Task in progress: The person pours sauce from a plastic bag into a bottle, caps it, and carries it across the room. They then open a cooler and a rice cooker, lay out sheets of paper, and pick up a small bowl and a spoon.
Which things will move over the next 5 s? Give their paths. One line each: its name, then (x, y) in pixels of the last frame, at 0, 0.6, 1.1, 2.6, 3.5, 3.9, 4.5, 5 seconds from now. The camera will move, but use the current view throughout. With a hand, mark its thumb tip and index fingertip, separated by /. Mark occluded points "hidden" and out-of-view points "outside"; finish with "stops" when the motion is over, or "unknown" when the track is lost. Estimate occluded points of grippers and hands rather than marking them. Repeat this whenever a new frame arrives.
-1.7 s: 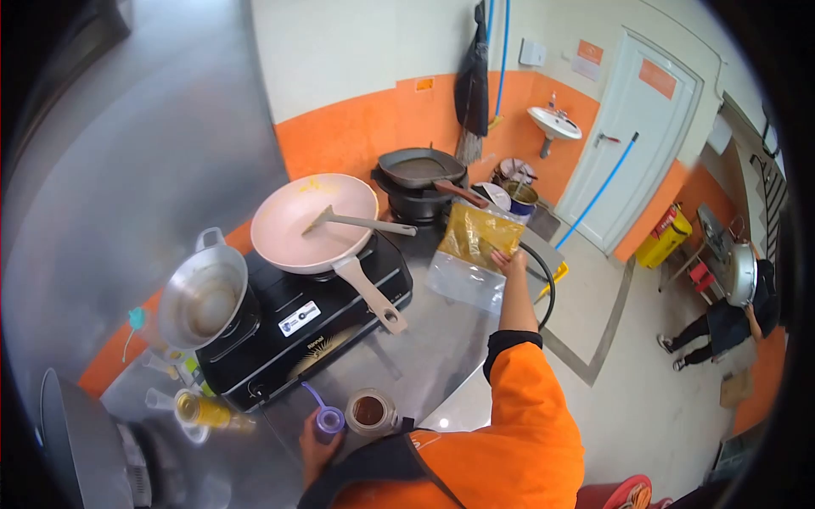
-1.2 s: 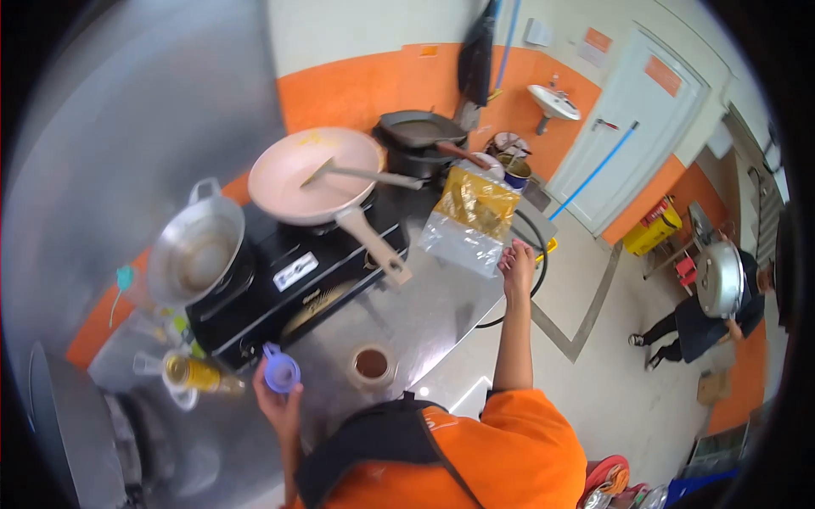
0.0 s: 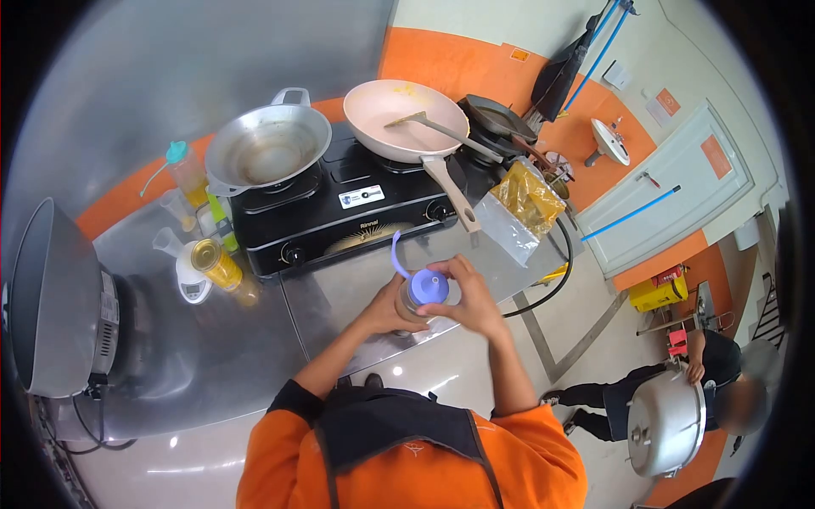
purple nozzle cap: (428, 288) (429, 282) (432, 281) (475, 301) (638, 472) (632, 499) outside outside
clear squeeze bottle: (411, 303) (417, 298) (414, 296) (440, 335) (580, 466) (588, 483) (598, 508) outside
left hand: (426, 328)/(420, 279) (437, 319)/(412, 275) (433, 319)/(416, 272) (450, 343)/(470, 309) (603, 461)/(592, 478) (616, 476)/(592, 499) outside outside
right hand: (423, 318)/(425, 279) (521, 302)/(515, 305) (428, 301)/(437, 267) (531, 353)/(518, 354) (646, 478)/(648, 468) outside/(635, 503) (623, 506)/outside outside

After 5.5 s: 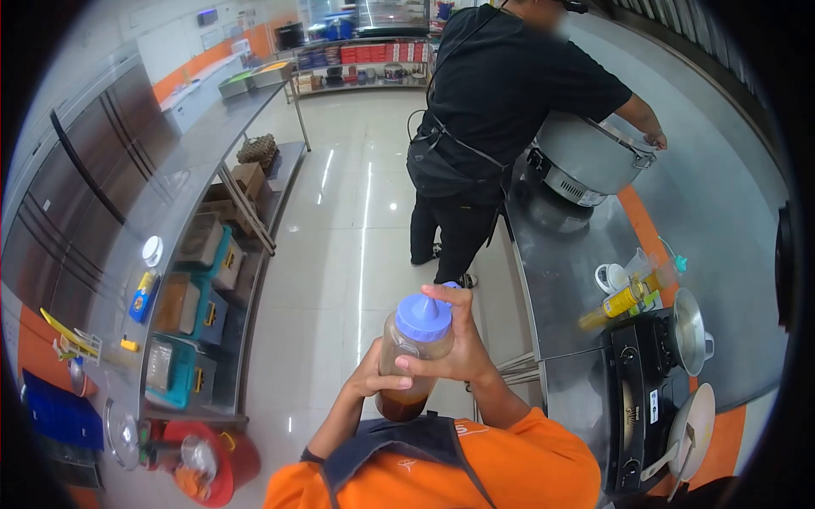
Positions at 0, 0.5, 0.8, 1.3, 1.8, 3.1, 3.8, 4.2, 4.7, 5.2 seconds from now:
purple nozzle cap: (424, 316) (393, 178) (318, 121) (310, 81) (309, 43) (291, 44) (268, 38) (259, 40) (275, 39) (296, 30)
clear squeeze bottle: (410, 366) (364, 222) (310, 161) (305, 109) (309, 64) (290, 51) (265, 44) (258, 45) (272, 43) (294, 33)
left hand: (408, 382)/(419, 331) (315, 241)/(340, 242) (288, 185)/(321, 188) (290, 127)/(309, 131) (300, 82)/(308, 85) (300, 97)/(299, 103) (254, 82)/(250, 85) (242, 80)/(240, 83) (266, 58)/(266, 59) (279, 55)/(279, 57)
right hand: (399, 365)/(429, 290) (363, 200)/(397, 159) (311, 124)/(338, 96) (305, 82)/(325, 73) (306, 47)/(322, 40) (290, 51)/(290, 52) (265, 45)/(267, 45) (256, 46)/(260, 46) (270, 43)/(276, 43) (292, 33)/(296, 33)

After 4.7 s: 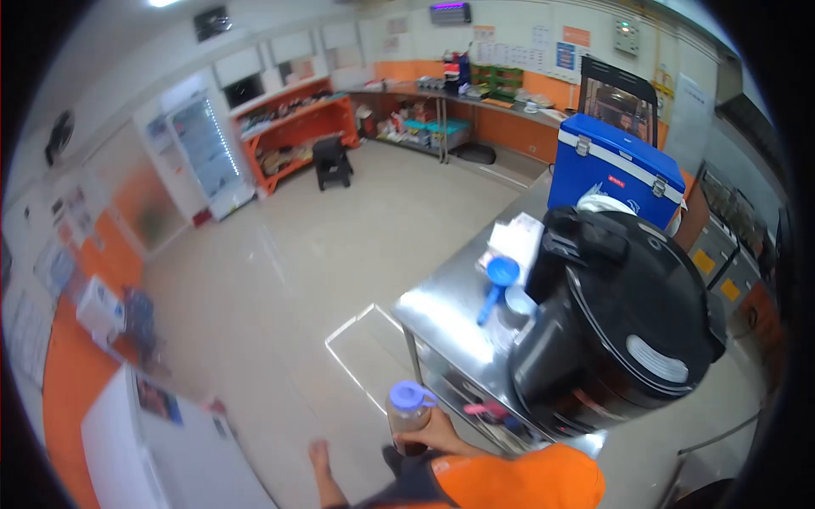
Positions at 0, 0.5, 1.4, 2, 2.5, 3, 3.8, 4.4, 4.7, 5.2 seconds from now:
purple nozzle cap: (407, 396) (352, 226) (411, 123) (457, 102) (503, 84) (507, 79) (507, 79) hidden hidden hidden
clear squeeze bottle: (409, 424) (347, 248) (404, 131) (451, 109) (500, 88) (504, 84) (504, 84) hidden hidden hidden
left hand: (321, 439)/(322, 442) (297, 356)/(299, 361) (338, 211)/(339, 216) (425, 109)/(425, 111) (442, 116)/(441, 122) unknown
right hand: (397, 435)/(415, 397) (334, 249)/(354, 242) (396, 129)/(407, 127) (447, 106)/(456, 106) (494, 84)/(503, 84) unknown

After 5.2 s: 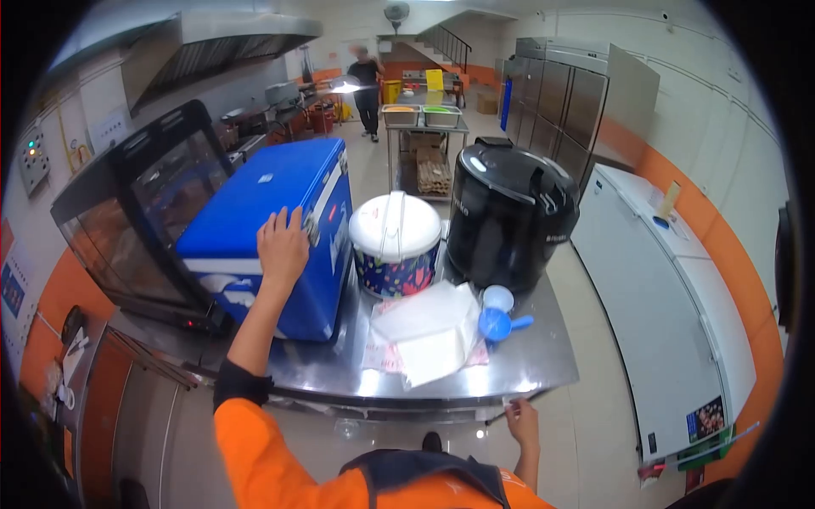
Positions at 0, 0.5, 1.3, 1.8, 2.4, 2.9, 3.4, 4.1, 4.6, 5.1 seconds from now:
blue cooler lid: (265, 197) (269, 199) (192, 157) (172, 199) (184, 191) (276, 148) (275, 202) stops
white rice cooker lid: (395, 224) (395, 224) (395, 224) (395, 224) (395, 224) (395, 224) (395, 224) (387, 203) (399, 157) (398, 157)
left hand: (305, 232)/(298, 210) (314, 219)/(304, 197) (174, 105)/(160, 107) (156, 117)/(142, 119) (192, 119)/(182, 117) (268, 164)/(268, 150) (294, 211)/(287, 198) (362, 254)/(355, 246) (359, 253)/(354, 247) (359, 259)/(352, 252)
right hand: (507, 410)/(512, 406) (520, 353)/(526, 345) (536, 342)/(546, 345) (502, 267)/(514, 262) (501, 273)/(509, 268) (520, 313)/(524, 305) (500, 300)/(501, 293) (384, 178)/(404, 190) (401, 107)/(404, 123) (415, 108)/(418, 117)

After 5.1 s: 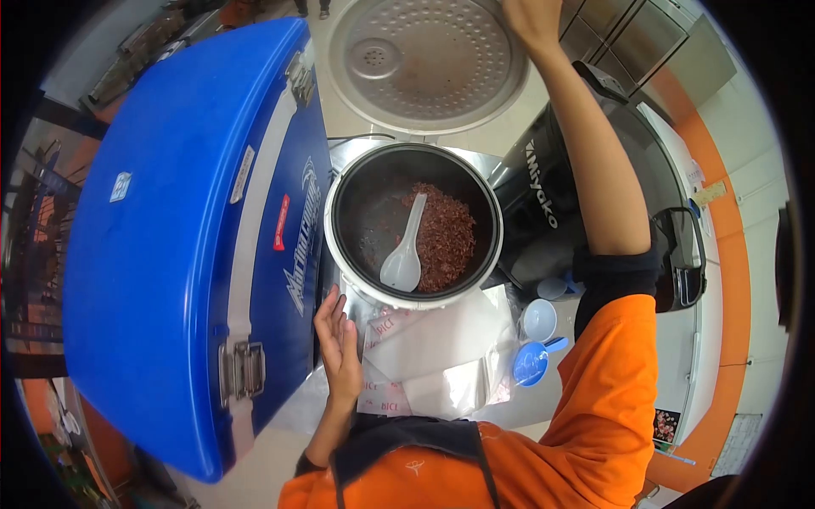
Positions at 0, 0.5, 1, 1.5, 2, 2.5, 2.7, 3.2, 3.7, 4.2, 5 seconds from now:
white rice cooker lid: (427, 53) (419, 79) stops
white rice paddle: (405, 253) (405, 252) (431, 216) (549, 355) (538, 342) (531, 367) stops
white paper sheet: (436, 337) (436, 337) (436, 337) (442, 337) (449, 371) (420, 386) (421, 383) (410, 427) (353, 425) (340, 447) (531, 414)
clear plastic pack of white paper: (452, 386) (452, 386) (452, 386) (452, 386) (452, 386) (466, 362) (472, 355) (439, 356) (435, 376) (429, 386) (416, 387)
left hand: (350, 323)/(333, 294) (335, 386)/(316, 362) (356, 399)/(342, 379) (400, 374)/(375, 359) (403, 406)/(412, 393) (384, 419)/(374, 380) (382, 414)/(369, 377) (370, 439)/(369, 389) (285, 427)/(293, 396) (280, 454)/(286, 431) (442, 432)/(437, 422)
right hand: outside (414, 219)/(407, 217) (470, 224)/(468, 212) (564, 388)/(558, 389) (547, 378)/(546, 373) (493, 411)/(506, 401) (483, 405)/(510, 394) (455, 442)/(462, 427) (498, 412)/(485, 408) (488, 433)/(483, 441) (578, 457)/(583, 437)

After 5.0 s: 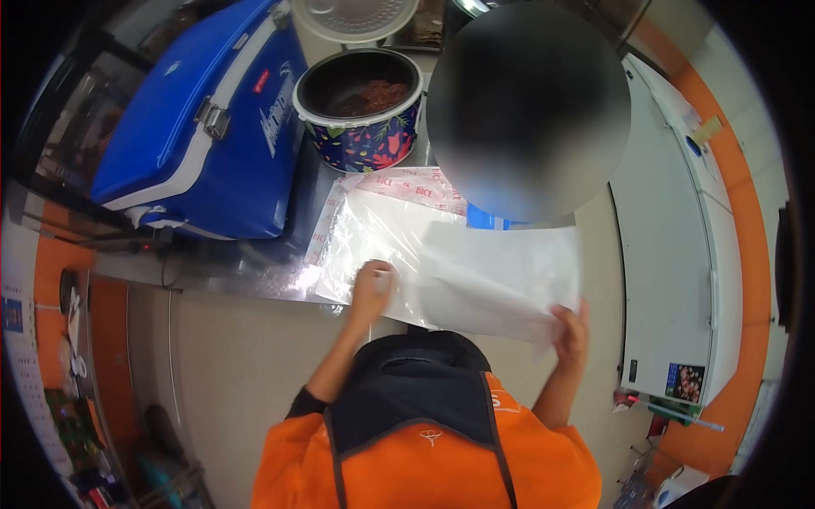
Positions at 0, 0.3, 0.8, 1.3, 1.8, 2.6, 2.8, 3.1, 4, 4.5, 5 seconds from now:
white paper sheet: (499, 277) (583, 351) (586, 358) (474, 312) (456, 318) (457, 307) (454, 311) (452, 316) (460, 330) (468, 324) (470, 324)
left hand: (393, 279)/(388, 268) (442, 302)/(428, 287) (383, 289)/(388, 282) (401, 314)/(407, 301) (394, 312)/(399, 302) (401, 310)/(404, 302) (402, 311)/(405, 303) (400, 309)/(404, 303) (409, 307)/(431, 272) (411, 298)/(434, 262) (415, 288)/(441, 246)
right hand: (556, 308)/(560, 289) (620, 388)/(629, 375) (537, 378)/(548, 377) (431, 348)/(423, 341) (409, 319)/(404, 297) (434, 302)/(430, 289) (486, 305)/(503, 297) (488, 336)/(488, 332) (500, 341)/(497, 332) (513, 331)/(509, 317) (521, 329)/(513, 316)

